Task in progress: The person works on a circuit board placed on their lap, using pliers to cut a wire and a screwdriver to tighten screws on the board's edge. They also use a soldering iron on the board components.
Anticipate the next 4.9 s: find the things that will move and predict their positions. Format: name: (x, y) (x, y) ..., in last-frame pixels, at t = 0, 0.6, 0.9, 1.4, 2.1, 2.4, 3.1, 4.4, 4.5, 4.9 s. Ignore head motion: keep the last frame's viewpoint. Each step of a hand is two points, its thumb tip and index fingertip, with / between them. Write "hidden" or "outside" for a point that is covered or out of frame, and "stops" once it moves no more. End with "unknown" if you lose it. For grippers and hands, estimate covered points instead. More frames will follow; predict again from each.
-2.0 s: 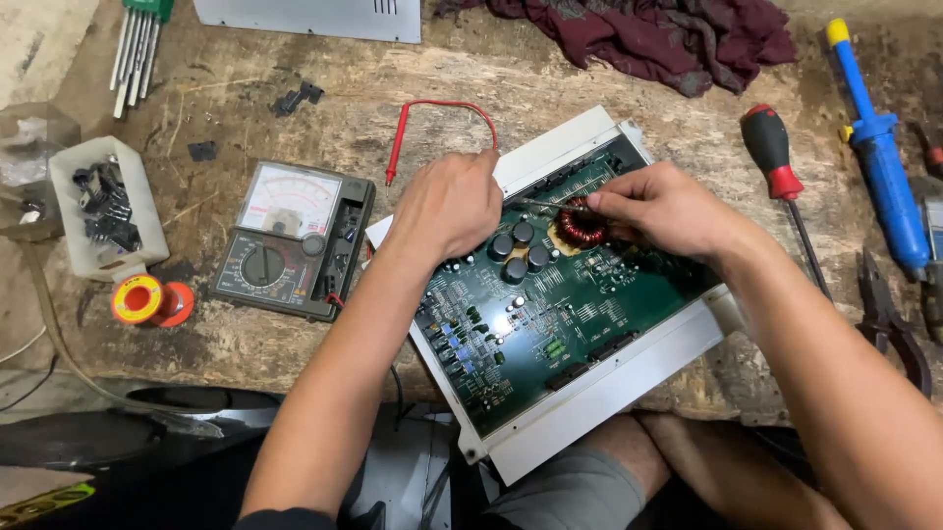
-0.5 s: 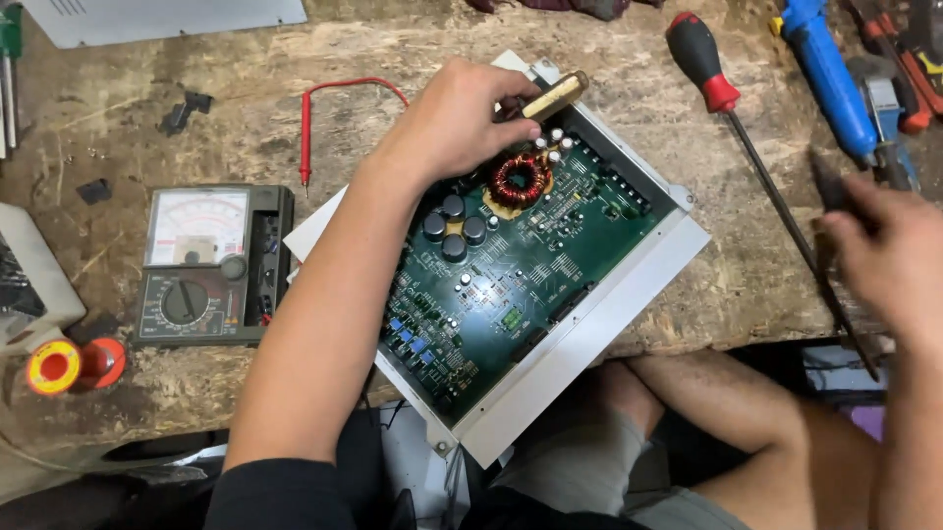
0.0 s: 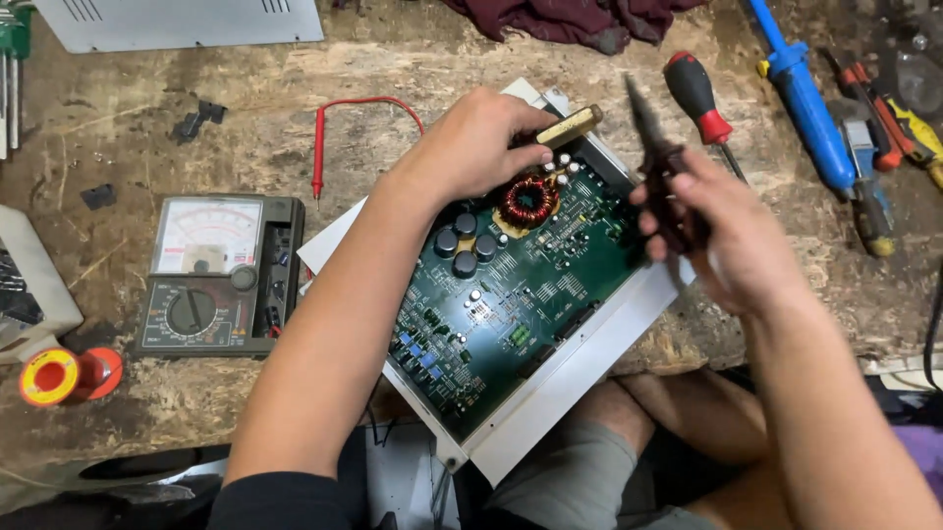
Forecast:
dark-handled needle-nose pliers: (666, 177) (613, 173) (716, 130) (701, 149) (669, 148) (657, 146) (637, 157) (700, 131) (635, 151) (679, 162)
left hand: (548, 159)/(554, 127) (553, 169)/(547, 162) (551, 158)/(557, 129) (547, 155)/(548, 125) (548, 163)/(557, 127) (550, 160)/(557, 134) (549, 159)/(554, 133) (546, 167)/(552, 133) (546, 170)/(556, 143) (549, 164)/(554, 129)
right hand: (674, 182)/(656, 151) (614, 199)/(599, 150) (715, 129)/(735, 82) (705, 129)/(706, 85) (669, 148)/(679, 100) (651, 163)/(663, 112) (631, 184)/(645, 127) (682, 122)/(697, 68) (630, 175)/(622, 114) (660, 153)/(683, 196)

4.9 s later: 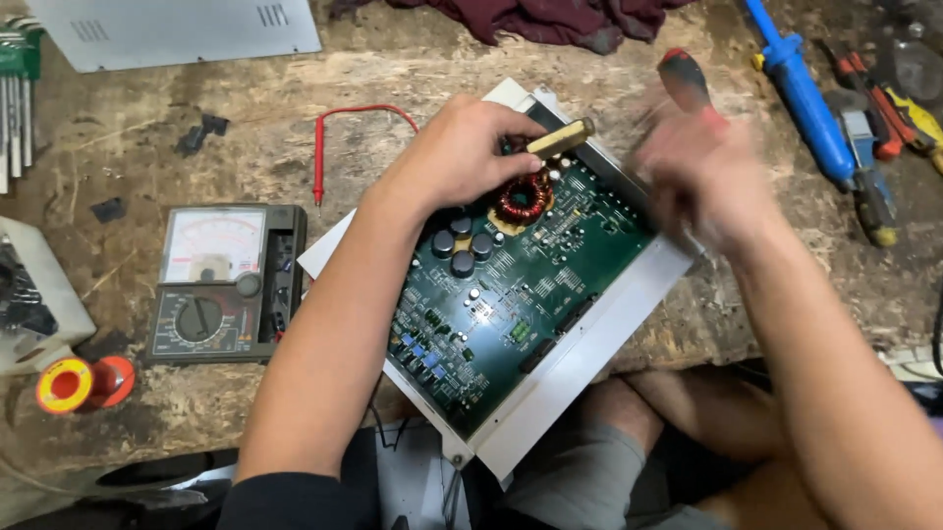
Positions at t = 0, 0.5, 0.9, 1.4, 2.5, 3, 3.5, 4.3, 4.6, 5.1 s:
dark-handled needle-nose pliers: (663, 162) (678, 117) (665, 129) (653, 132) (643, 130) (663, 128) (620, 157) (673, 124) (656, 159) (657, 137)
left hand: (541, 168)/(545, 133) (532, 165)/(537, 135) (534, 168)/(532, 140) (535, 167)/(535, 139) (527, 161)/(534, 136) (534, 163)/(535, 135) (534, 169)/(535, 153) (531, 170)/(526, 147) stops
right hand: (649, 154)/(672, 195) (672, 120)/(686, 59) (652, 147)/(677, 79) (641, 155)/(665, 85) (636, 166)/(658, 91) (657, 146)/(662, 80) (621, 183)/(612, 117) (663, 121)/(669, 62) (643, 140)/(635, 92) (647, 154)/(664, 87)

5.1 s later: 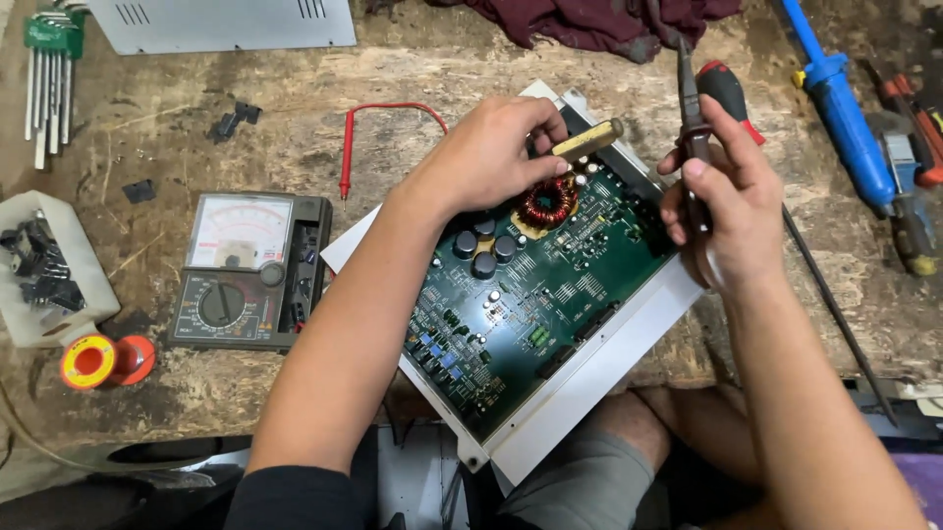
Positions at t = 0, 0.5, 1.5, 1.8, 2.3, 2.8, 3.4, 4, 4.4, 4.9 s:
open amplifier chassis with green circuit board: (519, 283) (519, 283) (519, 283) (519, 283) (519, 283) (519, 283) (522, 289) (545, 297) stops
dark-handled needle-nose pliers: (695, 150) (682, 154) (649, 160) (661, 161) (762, 173) (722, 191) (731, 183) stops
yellow-handled screwdriver: (582, 143) (583, 141) (579, 142) (574, 146) (562, 76) (608, 112) (686, 192) (621, 211) (599, 204) (603, 198)
left hand: (562, 172)/(560, 150) (555, 170)/(554, 145) (556, 170)/(555, 159) (549, 166)/(550, 162) (536, 105)/(542, 51) (584, 131)/(598, 86) (470, 198)/(447, 161) (520, 143)/(497, 176) stops
right hand: (685, 167)/(706, 99) (674, 179)/(693, 108) (645, 187)/(640, 123) (651, 155)/(650, 101) (750, 188)/(783, 142) (783, 150)/(815, 90) (685, 214)/(700, 214) (616, 225)/(640, 227) (605, 214)/(632, 216) (594, 209)/(633, 211)

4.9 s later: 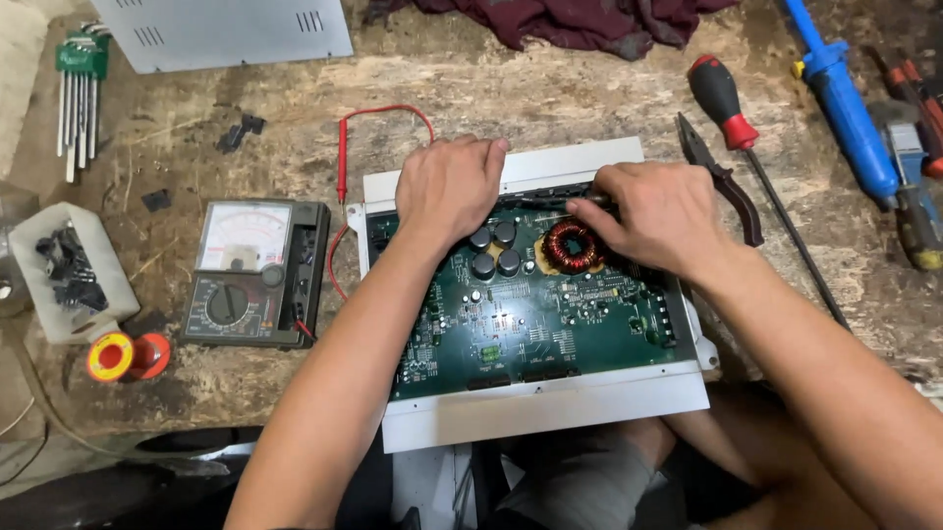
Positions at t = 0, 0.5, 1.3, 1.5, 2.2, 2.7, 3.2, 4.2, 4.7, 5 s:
yellow-handled screwdriver: (584, 197) (580, 191) hidden hidden (565, 196) (564, 194) hidden hidden (572, 195) (572, 193)
left hand: (499, 149)/(483, 183) (503, 150)/(484, 184) (556, 208)/(499, 169) (557, 209)/(502, 172) (522, 149)/(500, 166) (526, 147)/(507, 163) (528, 147)/(507, 166) (521, 144)/(495, 169) (512, 148)/(496, 173) (508, 147)/(495, 173)
right hand: (574, 208)/(614, 209) (573, 168)/(619, 180) (568, 148)/(598, 145) (565, 142)/(598, 145) (569, 181)/(619, 171) (563, 177)/(611, 178) (562, 147)/(602, 144) (551, 144)/(594, 117) (569, 212)/(620, 217) (583, 216)/(608, 209)

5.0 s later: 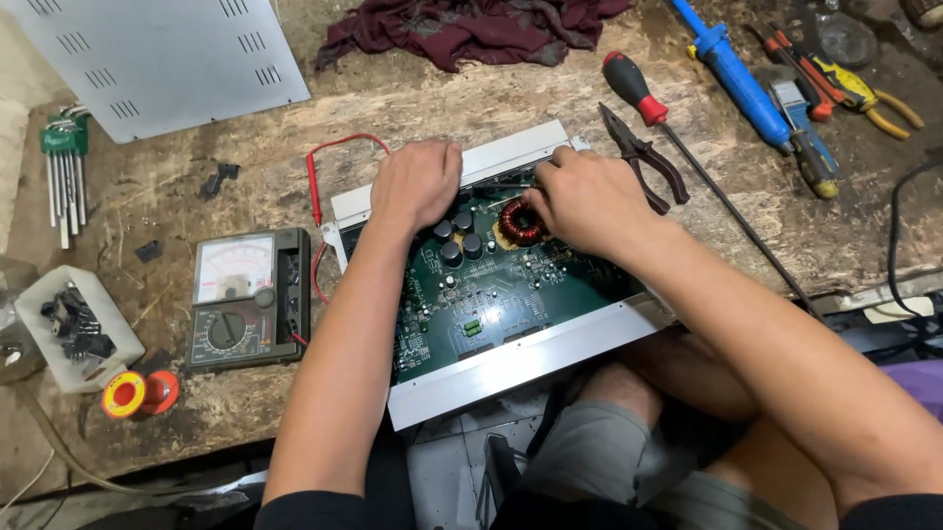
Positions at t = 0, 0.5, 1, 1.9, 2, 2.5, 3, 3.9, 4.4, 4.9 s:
yellow-handled screwdriver: (519, 183) (508, 199) (500, 207) (516, 193) (516, 194) (698, 127) (667, 141) stops
black screwdriver with yellow end cap: (813, 162) (813, 162) (813, 162) (813, 162) (813, 162) (813, 162) (820, 122) (495, 177) (441, 142) (477, 123)
left hand: (454, 150)/(449, 176) (456, 151)/(449, 178) (456, 140)/(447, 183) (437, 140)/(437, 184) (439, 142)/(435, 183) (452, 145)/(445, 175) (444, 137)/(444, 162) (441, 133)/(446, 172) (445, 143)/(448, 167) (446, 130)/(441, 174)
right hand: (527, 197)/(549, 189) (522, 215)/(541, 214) (496, 216)/(524, 227) (509, 203)/(535, 201) (514, 211)/(530, 196) (688, 129)/(703, 103) (811, 124)/(838, 122) (491, 185)/(494, 170) (426, 152)/(455, 130) (477, 112)/(472, 113)

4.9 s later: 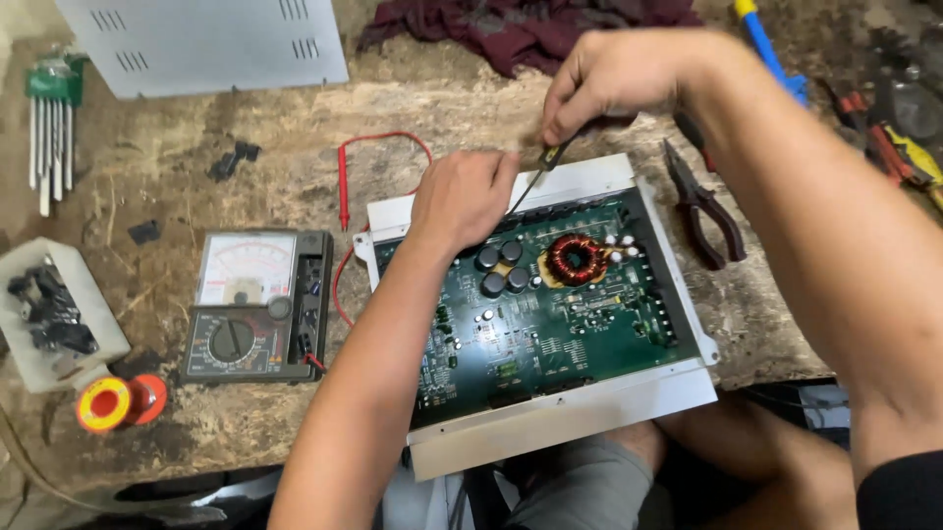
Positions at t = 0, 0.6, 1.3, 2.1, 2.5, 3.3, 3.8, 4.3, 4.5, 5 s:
black screwdriver with yellow end cap: (554, 153) (566, 178) (579, 188) (532, 161) (508, 178) (497, 191) (498, 172) (508, 220) (503, 226) (495, 181)
left hand: (515, 153)/(496, 198) (526, 153)/(505, 197) (534, 149)/(512, 202) (502, 138)/(495, 194) (490, 173)/(480, 197) (492, 175)/(486, 198) (469, 167)/(475, 181) (487, 169)/(480, 183) (488, 157)/(490, 182) (482, 153)/(478, 192)
right hand: (555, 140)/(546, 139) (547, 179)/(603, 158) (539, 191)/(616, 165) (518, 48)/(533, 114) (446, 88)/(484, 141) (487, 102)/(491, 176) (465, 37)/(495, 99) (489, 57)/(506, 140) (499, 74)/(501, 155) (469, 15)/(488, 103)

